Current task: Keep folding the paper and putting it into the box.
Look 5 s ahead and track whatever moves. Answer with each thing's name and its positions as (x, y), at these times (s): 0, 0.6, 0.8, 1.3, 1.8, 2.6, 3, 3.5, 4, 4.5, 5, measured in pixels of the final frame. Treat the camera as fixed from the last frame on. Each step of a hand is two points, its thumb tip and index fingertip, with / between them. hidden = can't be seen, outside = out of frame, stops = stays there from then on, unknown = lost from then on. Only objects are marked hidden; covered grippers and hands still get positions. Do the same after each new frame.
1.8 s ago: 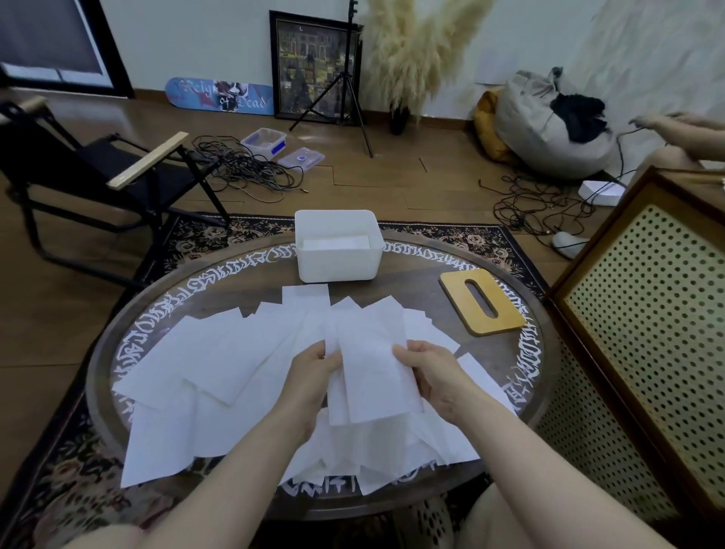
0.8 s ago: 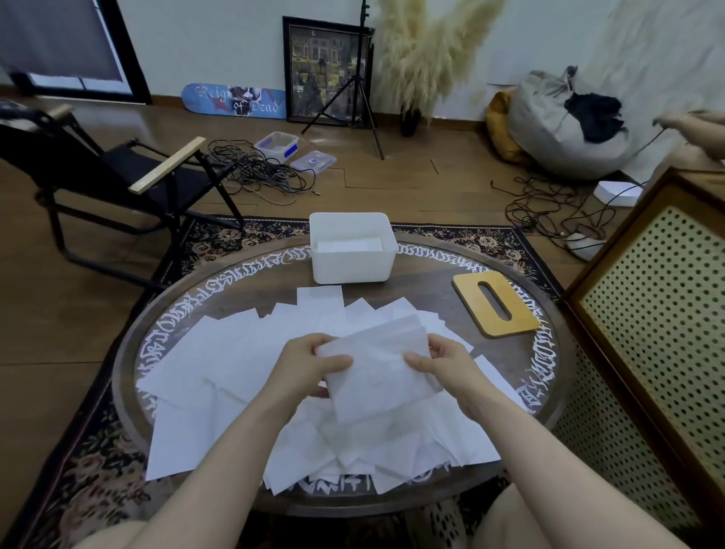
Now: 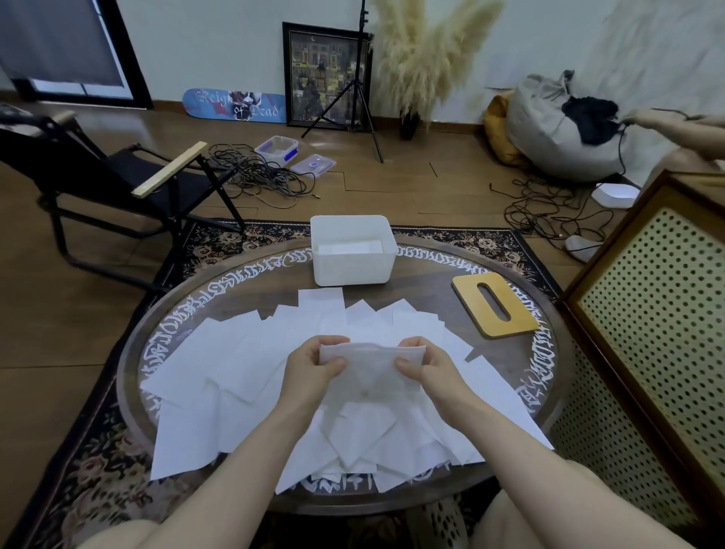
white paper tissue stack: (372, 359) (368, 359) (361, 352) (369, 344) (365, 338) (369, 355) (371, 358) (370, 364) (364, 357) (367, 356) (370, 381)
left hand: (342, 364)/(347, 343) (340, 360)/(343, 334) (333, 349)/(333, 324) (346, 364)/(346, 347) (347, 366)/(349, 344) (339, 351)/(336, 347) (358, 369)/(349, 353) (346, 368)/(358, 363) (335, 360)/(334, 325) (340, 366)/(339, 328) (331, 383)/(339, 375)
right hand: (396, 363)/(398, 356) (392, 362)/(395, 357) (387, 369)/(389, 349) (392, 358)/(392, 342) (383, 366)/(384, 345) (386, 365)/(394, 360) (379, 372)/(379, 359) (388, 368)/(390, 356) (387, 371)/(390, 348) (390, 361)/(391, 356) (398, 363)/(396, 362)

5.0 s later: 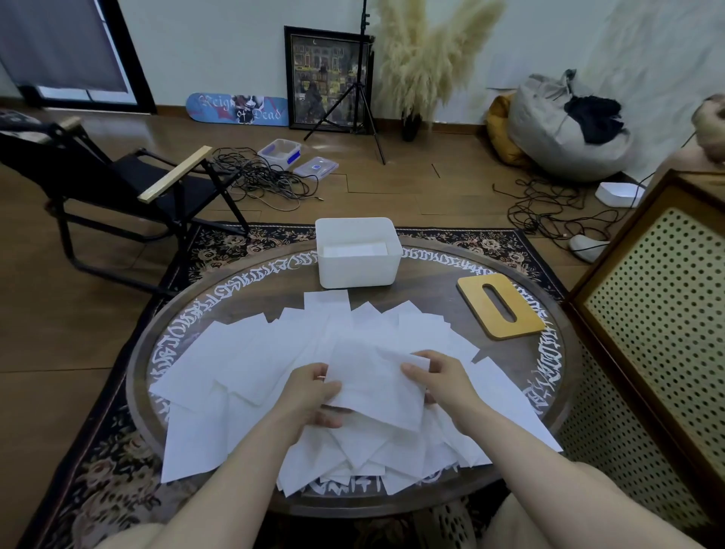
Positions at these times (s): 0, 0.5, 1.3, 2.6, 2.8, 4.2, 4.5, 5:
white paper tissue stack: (377, 384) (373, 399) (365, 369) (356, 235) (357, 237) (355, 250) stops
left hand: (339, 386)/(346, 378) (333, 378)/(340, 380) (331, 384)/(341, 364) (321, 235)/(323, 226) (324, 235)/(325, 227) (339, 255)/(342, 243) (332, 281)/(334, 262) (301, 366)/(301, 338)
right hand: (405, 365)/(403, 365) (401, 380)/(399, 384) (395, 385)/(391, 372) (390, 241)/(388, 241) (391, 238)/(391, 232) (392, 252)/(384, 242) (395, 278)/(387, 264) (374, 372)/(370, 341)

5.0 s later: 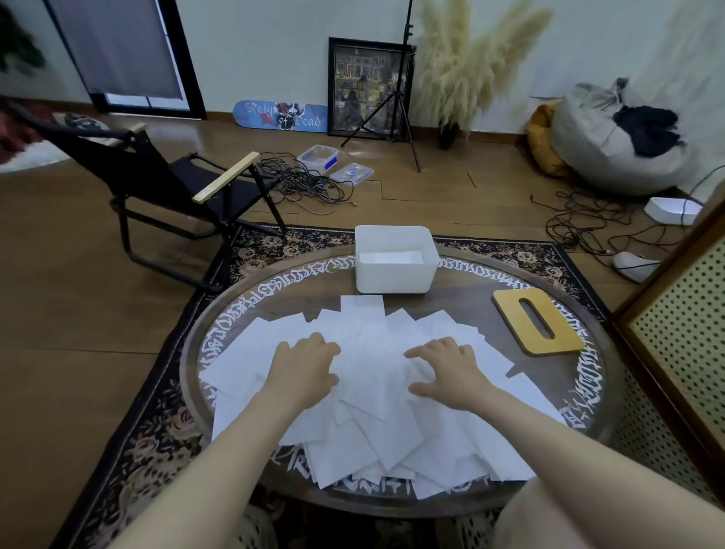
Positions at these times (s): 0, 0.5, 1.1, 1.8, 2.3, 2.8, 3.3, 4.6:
white paper tissue: (372, 379) (372, 379) (383, 367) (343, 364) (316, 384) (333, 381) (373, 377) (377, 386)
white paper tissue: hidden hidden hidden (398, 415) (387, 415) (403, 365) (379, 378) hidden
left hand: (338, 367)/(339, 340) (338, 405)/(338, 374) (378, 387)/(365, 355) (336, 364)/(339, 364) (307, 378)/(309, 376) (321, 383)/(326, 376) (356, 362)/(369, 362) (368, 377)/(372, 372)
right hand: (408, 379)/(405, 348) (381, 430)/(378, 361) (405, 350)/(408, 365) (419, 380)/(416, 369) (389, 403)/(401, 392) (417, 354)/(418, 361) (393, 368)/(393, 371) (483, 385)/(492, 389)

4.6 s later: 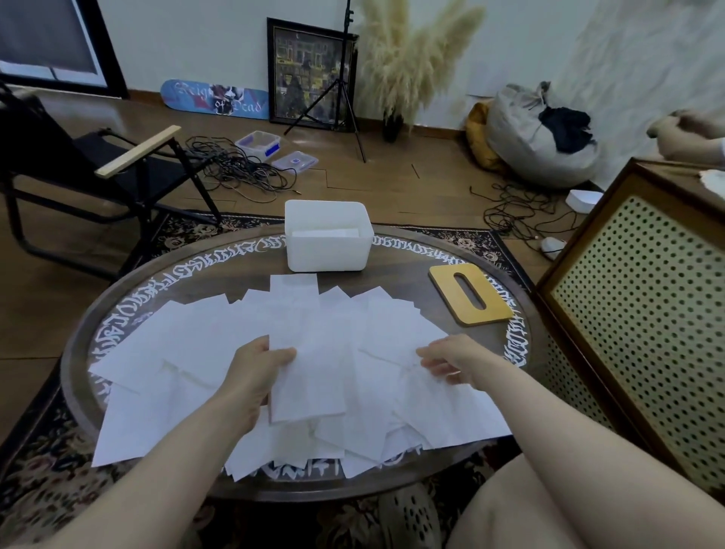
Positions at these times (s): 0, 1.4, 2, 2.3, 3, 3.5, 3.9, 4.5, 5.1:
white paper tissue: (307, 364) (307, 355) (308, 335) (311, 324) (322, 339) (323, 349) (321, 348) (321, 286) (325, 216)
white paper tissue: (397, 334) (367, 300) (311, 331) hidden hidden hidden hidden hidden hidden
left hand: (292, 352)/(297, 346) (295, 345)/(303, 336) (287, 326)/(291, 317) (284, 327)/(280, 311) (278, 332)/(281, 299) (287, 364)/(292, 328) (289, 361)/(291, 346) (285, 283)/(282, 270) (286, 216)/(290, 210)
right hand: (416, 354)/(425, 358) (387, 309)/(382, 303) (338, 343)/(348, 342) (343, 349)/(348, 351) (368, 345)/(363, 341) (363, 364)/(351, 349) (360, 364)/(368, 368) (355, 291)/(356, 286) (358, 220)/(359, 215)

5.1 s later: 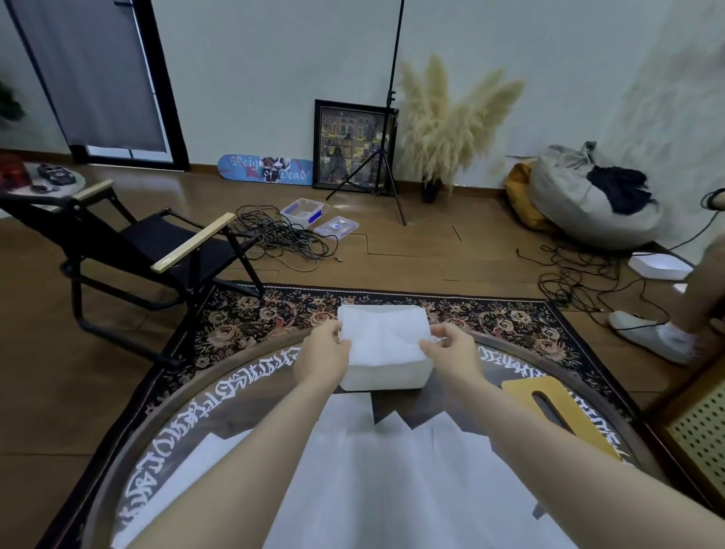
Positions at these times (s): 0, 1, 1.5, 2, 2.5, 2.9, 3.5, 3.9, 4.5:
left hand: (342, 338)/(346, 327) (354, 329)/(351, 313) (368, 355)/(363, 343) (357, 481)/(356, 451) outside/(385, 542) outside outside outside outside
right hand: (422, 340)/(423, 333) (420, 330)/(418, 320) (420, 355)/(415, 339) (447, 479)/(438, 450) outside/(453, 521) outside outside outside (482, 516)/(503, 506)

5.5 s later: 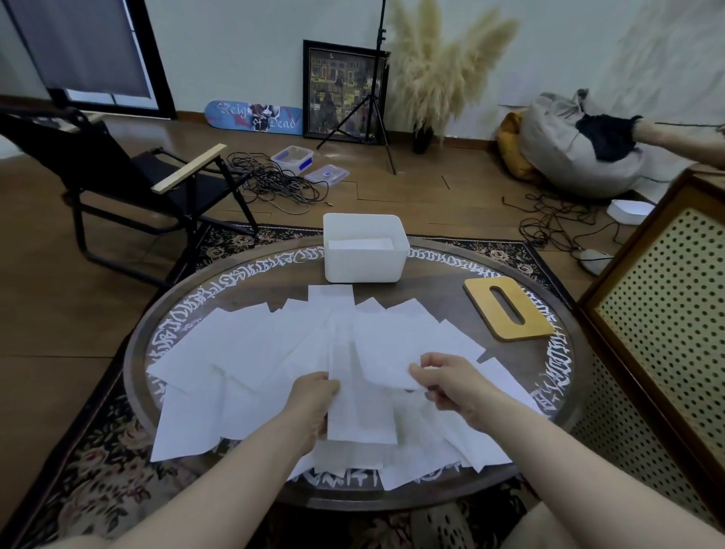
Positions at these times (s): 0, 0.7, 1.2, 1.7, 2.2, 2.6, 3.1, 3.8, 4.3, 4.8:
white paper tissue: (359, 391) (358, 390) (364, 387) (367, 382) (371, 383) (369, 382) (370, 381) (364, 379) (369, 376) (365, 391)
white paper tissue: (393, 350) (370, 375) (368, 377) hidden hidden hidden hidden hidden hidden hidden
white paper tissue: hidden hidden hidden (458, 415) (458, 402) (461, 379) (433, 355) (383, 373) (378, 370) (372, 389)
left hand: (334, 394)/(350, 389) (350, 381)/(355, 384) (342, 390)/(353, 381) (344, 383)/(352, 373) (350, 384)/(359, 375) (349, 384)/(357, 376) (351, 381)/(360, 371) (359, 376)/(359, 368) (358, 365)/(357, 367) (346, 392)/(349, 379)
right hand: (408, 371)/(427, 372) (388, 396)/(401, 407) (394, 394)/(400, 400) (466, 408)/(451, 388) (460, 388)/(469, 386) (472, 357)/(479, 363) (438, 339)/(437, 341) (401, 382)/(394, 377) (391, 377)/(380, 369) (440, 368)/(431, 363)

